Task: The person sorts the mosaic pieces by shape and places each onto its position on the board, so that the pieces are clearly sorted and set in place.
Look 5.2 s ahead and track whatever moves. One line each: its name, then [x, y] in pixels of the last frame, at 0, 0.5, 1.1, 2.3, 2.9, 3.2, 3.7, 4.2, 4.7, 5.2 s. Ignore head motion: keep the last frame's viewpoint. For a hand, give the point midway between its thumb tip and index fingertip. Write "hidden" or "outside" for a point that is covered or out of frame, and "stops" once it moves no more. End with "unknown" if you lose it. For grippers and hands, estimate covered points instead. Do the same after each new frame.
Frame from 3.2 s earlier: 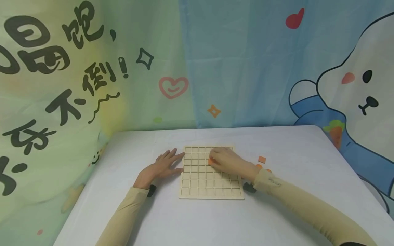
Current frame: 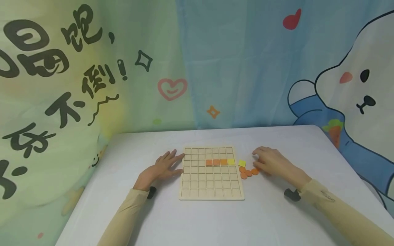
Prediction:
orange square tile: hidden [261, 160] [261, 160] [256, 159] [245, 158] [238, 159] [230, 159] [223, 160] [216, 160] [210, 161]
right hand: [256, 158] [263, 160] [265, 160] [259, 159] [248, 159] [241, 159] [234, 159] [226, 159] [221, 161] [216, 162]

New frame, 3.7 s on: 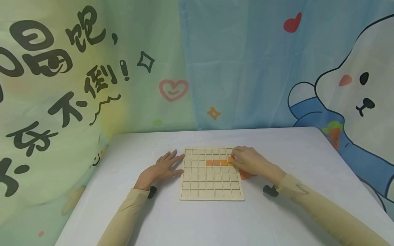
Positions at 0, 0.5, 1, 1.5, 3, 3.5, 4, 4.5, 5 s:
orange square tile: [231, 160] [223, 160] [217, 161] [211, 161] [202, 163] stops
right hand: [235, 160] [227, 160] [221, 161] [216, 163] [208, 163] [209, 163] [209, 163] [206, 163] [214, 162]

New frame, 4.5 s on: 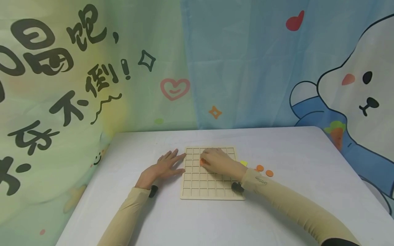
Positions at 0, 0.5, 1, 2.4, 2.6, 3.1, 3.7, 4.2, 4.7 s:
yellow square tile: [244, 163] hidden hidden [244, 161] [244, 161] [245, 159] [241, 159] [234, 160] [229, 161]
right hand: [208, 163] [215, 161] [227, 159] [246, 158] [247, 159] [248, 159] [244, 159] [238, 160] [233, 161]

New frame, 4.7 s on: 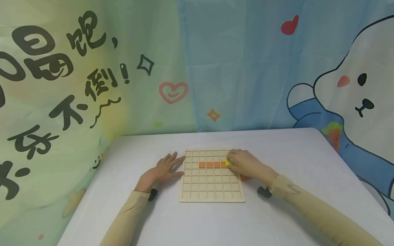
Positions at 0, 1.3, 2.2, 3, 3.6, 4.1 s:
yellow square tile: [228, 163] [214, 163] [205, 163] [196, 163] stops
right hand: [231, 163] [218, 163] [209, 164] [201, 163] stops

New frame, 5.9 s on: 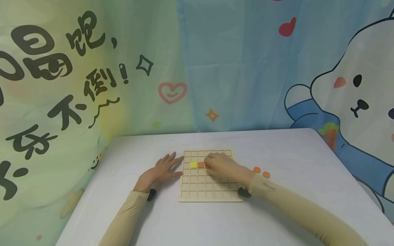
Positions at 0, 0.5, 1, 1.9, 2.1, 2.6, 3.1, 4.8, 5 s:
orange round piece: [266, 175] [266, 175] [266, 175] [266, 175] [266, 175] [266, 175] [266, 175] [262, 171] [260, 169]
right hand: [211, 167] [221, 167] [234, 168] [256, 169] [261, 168] [273, 170] [271, 173] [264, 171] [262, 170]

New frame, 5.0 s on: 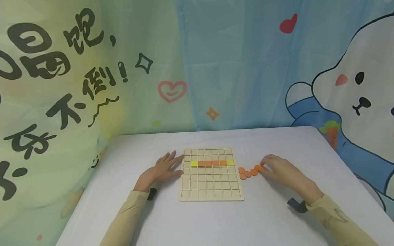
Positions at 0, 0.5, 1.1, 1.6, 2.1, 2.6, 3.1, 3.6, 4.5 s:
orange round piece: [260, 168] [255, 168] [245, 167] [238, 169] [234, 170] stops
right hand: [262, 169] [258, 168] [249, 167] [242, 168] [237, 169] [236, 169] [237, 170] [237, 169] [244, 168]

